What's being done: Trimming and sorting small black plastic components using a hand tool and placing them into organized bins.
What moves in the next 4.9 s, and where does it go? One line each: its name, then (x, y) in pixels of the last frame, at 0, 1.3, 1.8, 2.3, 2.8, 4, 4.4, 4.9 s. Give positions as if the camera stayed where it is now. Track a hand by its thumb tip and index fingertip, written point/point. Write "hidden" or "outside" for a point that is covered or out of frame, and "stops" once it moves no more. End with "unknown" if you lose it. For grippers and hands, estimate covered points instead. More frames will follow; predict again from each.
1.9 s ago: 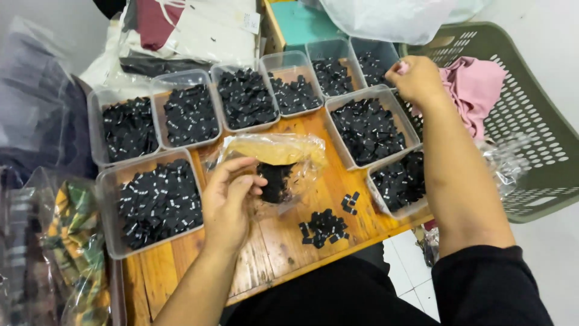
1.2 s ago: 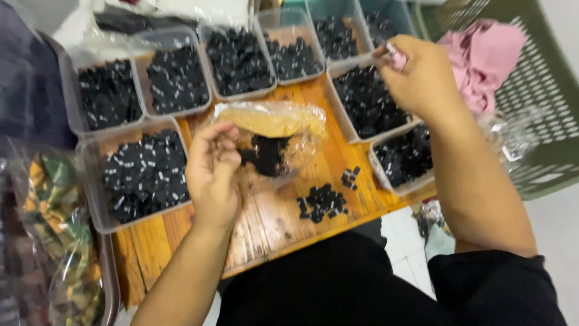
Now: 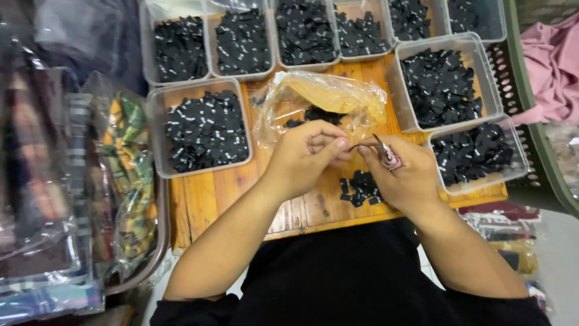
pink-handled thread snips: (387, 155) (372, 134) (377, 136) (372, 133) (368, 134) (347, 142) stops
small black size label: (354, 147) (336, 137) (329, 128) stops
left hand: (344, 142)/(349, 137) (341, 141)/(346, 129) (328, 130)/(328, 117) (333, 134)/(335, 126) (328, 125)/(333, 120) (334, 132)/(338, 131) stops
right hand: (359, 148)/(358, 143) (346, 136)/(344, 130) (348, 137)/(346, 129) (344, 134)/(341, 126) (357, 134)/(344, 133) (355, 145)/(349, 159) (353, 146)/(350, 159) (348, 145)/(352, 161)

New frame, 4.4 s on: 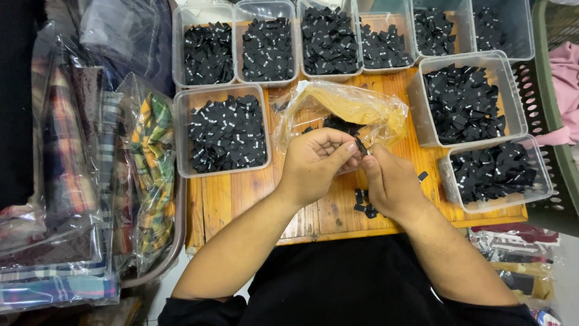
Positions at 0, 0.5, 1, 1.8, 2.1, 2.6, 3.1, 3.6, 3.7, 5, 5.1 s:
pink-handled thread snips: (365, 152) (362, 151) (363, 148) (449, 183) (430, 187) (419, 182) (444, 190) (417, 194) (416, 193) (406, 156) (410, 154)
small black size label: (356, 143) (353, 140) (346, 137) hidden hidden hidden hidden (268, 103) (271, 106) hidden hidden
left hand: (354, 143)/(357, 141) (352, 142)/(354, 143) (342, 139)/(345, 140) (345, 137)/(350, 130) (348, 139)/(350, 125) (343, 143)/(346, 129) (223, 135)/(225, 118) (261, 105)/(265, 97) (268, 108)/(271, 101) (368, 153)/(369, 143) (368, 152)/(367, 145)
right hand: (371, 157)/(367, 169) (366, 156)/(368, 171) (369, 152)/(372, 172) (443, 192)/(446, 170) (429, 197)/(427, 189) (424, 189)/(430, 196) (437, 193)/(435, 183) (420, 199)/(424, 207) (420, 199)/(424, 209) (379, 158)/(374, 156) (384, 157)/(380, 152)

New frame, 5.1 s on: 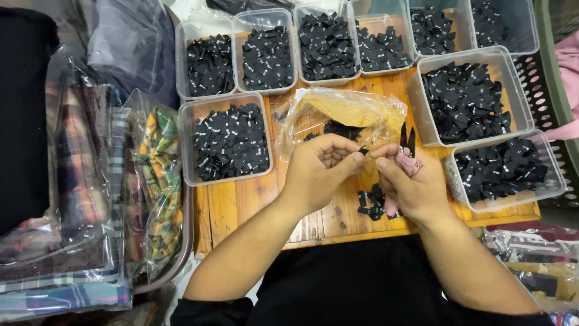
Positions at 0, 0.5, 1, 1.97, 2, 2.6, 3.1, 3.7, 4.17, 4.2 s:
pink-handled thread snips: (407, 157) (403, 155) (379, 161) (367, 166) (367, 166) (360, 162) (356, 156) (445, 164) (446, 182) (436, 182)
small black size label: (364, 151) (363, 155) (358, 150) (356, 155) (356, 155) (352, 154) (346, 156) (335, 145) hidden hidden
left hand: (363, 157)/(363, 149) (363, 162)/(365, 149) (355, 151)/(359, 145) (353, 155)/(358, 154) (353, 155)/(358, 154) (350, 152)/(354, 152) (341, 153)/(345, 153) (331, 141)/(341, 136) (338, 145)/(339, 135) (337, 145)/(338, 135)
right hand: (381, 160)/(377, 156) (372, 157)/(369, 153) (383, 165)/(369, 172) (372, 169)/(364, 180) (371, 170)/(364, 180) (366, 166)/(364, 179) (356, 155)/(362, 176) (441, 175)/(440, 169) (443, 194)/(446, 189) (437, 195)/(439, 191)

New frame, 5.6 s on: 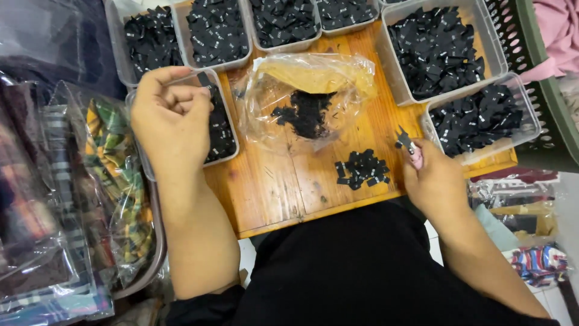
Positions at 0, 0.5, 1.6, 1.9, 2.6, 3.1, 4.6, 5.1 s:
pink-handled thread snips: (413, 151) (399, 149) (402, 145) (401, 145) (375, 121) (373, 123) (348, 133) (356, 130)
small black size label: (204, 80) (243, 104) hidden hidden hidden hidden hidden hidden
small black size label: hidden hidden hidden (370, 148) (338, 126) (332, 123) (332, 124) (321, 122)
left hand: (198, 95)/(187, 71) (239, 109)/(233, 98) (194, 66)/(205, 31) (245, 84)/(258, 67) (327, 134)/(329, 118) (326, 126)/(331, 115) (328, 124)/(330, 118) (321, 124)/(326, 108)
right hand: (403, 154)/(411, 144) (398, 153)/(405, 155) (395, 148)/(401, 142) (380, 149)/(374, 159) (347, 131)/(343, 125) (354, 128)/(344, 127) (353, 136)/(348, 152) (365, 130)/(351, 152)

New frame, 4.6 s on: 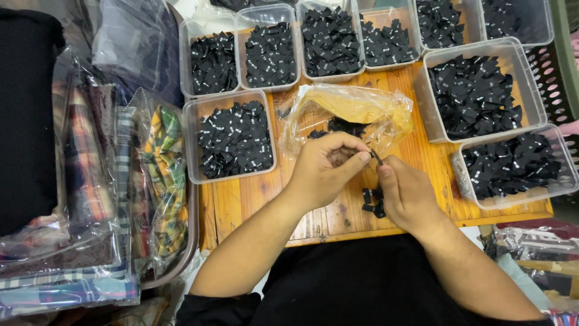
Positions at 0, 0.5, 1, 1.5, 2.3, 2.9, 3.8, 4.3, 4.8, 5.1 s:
pink-handled thread snips: (381, 163) (391, 161) (380, 164) (373, 161) (371, 159) (391, 152) (369, 158) (366, 159) (405, 155) (419, 173)
small black size label: (370, 153) (359, 150) (364, 150) (366, 150) (364, 149) (361, 149) (356, 150) (355, 151) (341, 147) (318, 147)
left hand: (367, 153)/(369, 147) (360, 152)/(367, 138) (362, 151)/(359, 135) (362, 151)/(352, 128) (361, 151)/(351, 131) (344, 142)/(340, 126) (354, 150)/(346, 129) (352, 152)/(346, 132) (330, 145)/(337, 130) (314, 150)/(316, 137)
right hand: (386, 167)/(378, 181) (401, 163)/(384, 182) (387, 166)/(374, 187) (381, 165)/(370, 182) (380, 162)/(371, 181) (395, 154)/(386, 178) (372, 165)/(373, 176) (370, 163)/(370, 178) (406, 157)/(403, 173) (425, 180)/(422, 199)

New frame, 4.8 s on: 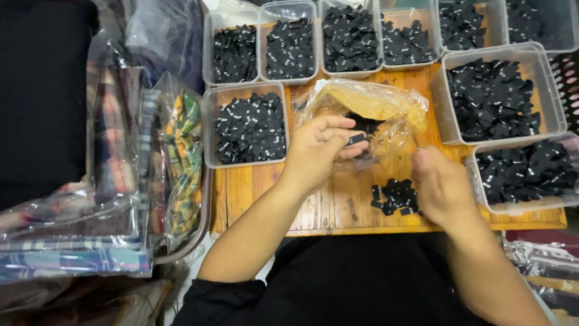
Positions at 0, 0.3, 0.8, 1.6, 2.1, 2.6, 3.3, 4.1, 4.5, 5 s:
pink-handled thread snips: (419, 152) (431, 172) (428, 177) (434, 184) (456, 186) (453, 183) (423, 196) (431, 199) (430, 195) (418, 195)
small black size label: (356, 139) (334, 137) (270, 102) hidden hidden hidden hidden hidden hidden hidden
small black size label: hidden hidden hidden (378, 191) (379, 193) (380, 194) (394, 196) (395, 200) (389, 194) (387, 193)
left hand: (345, 136)/(354, 123) (329, 139)/(332, 127) (265, 104)/(255, 89) (404, 17)/outside (383, 193)/(388, 186) (375, 195)/(376, 188) (387, 197)/(395, 190) (391, 201)/(398, 182) (381, 194)/(385, 186) (386, 196)/(387, 186)
right hand: (419, 154)/(415, 170) (437, 178)/(433, 198) (432, 183)/(430, 200) (438, 189)/(427, 201) (470, 188)/(439, 196) (467, 186)/(437, 195) (402, 197)/(403, 193) (401, 203)/(401, 200) (402, 196)/(398, 191) (391, 196)/(389, 191)

